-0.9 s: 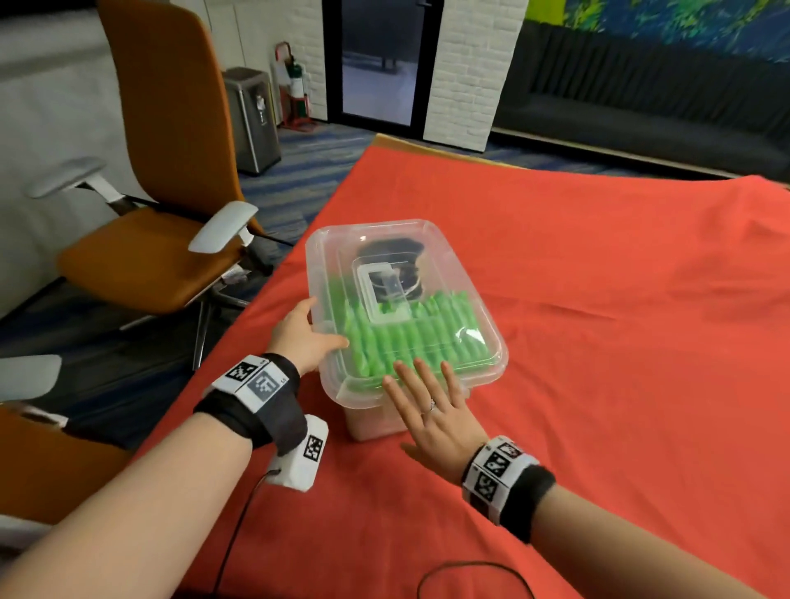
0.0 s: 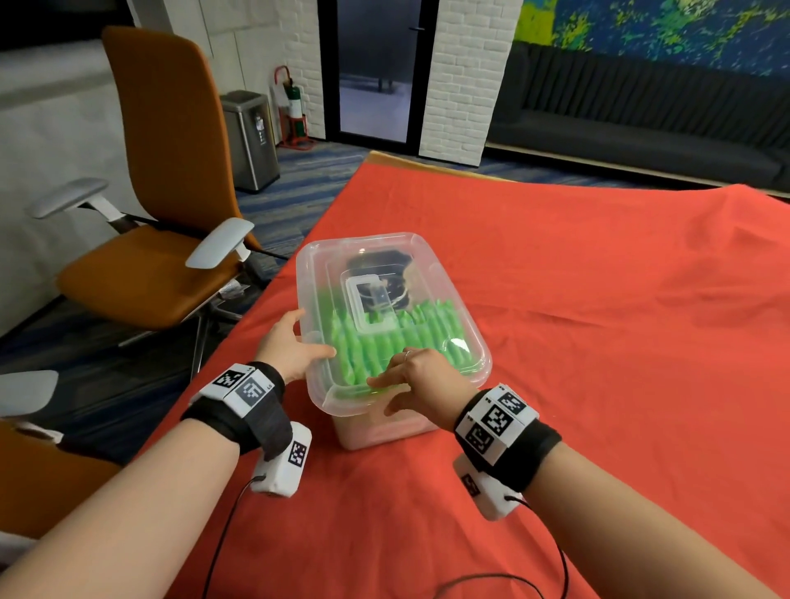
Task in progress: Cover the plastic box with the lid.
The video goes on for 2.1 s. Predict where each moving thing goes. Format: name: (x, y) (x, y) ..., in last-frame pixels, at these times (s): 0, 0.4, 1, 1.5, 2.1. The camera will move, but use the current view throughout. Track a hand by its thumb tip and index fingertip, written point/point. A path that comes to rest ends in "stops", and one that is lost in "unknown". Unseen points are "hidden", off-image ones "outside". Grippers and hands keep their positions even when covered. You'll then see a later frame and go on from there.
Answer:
clear plastic box with green packets: (388, 364) (383, 364) (390, 347) (374, 366) (371, 375)
clear plastic lid with handle: (389, 316) (383, 315) (393, 300) (375, 316) (375, 327)
left hand: (333, 352)/(302, 310) (309, 303)/(309, 308) (324, 284)/(332, 289) (338, 353)/(340, 360) (291, 298)/(292, 318)
right hand: (382, 409)/(366, 376) (445, 353)/(491, 338) (462, 325)/(478, 334) (461, 314)/(474, 318) (460, 318)/(472, 319)

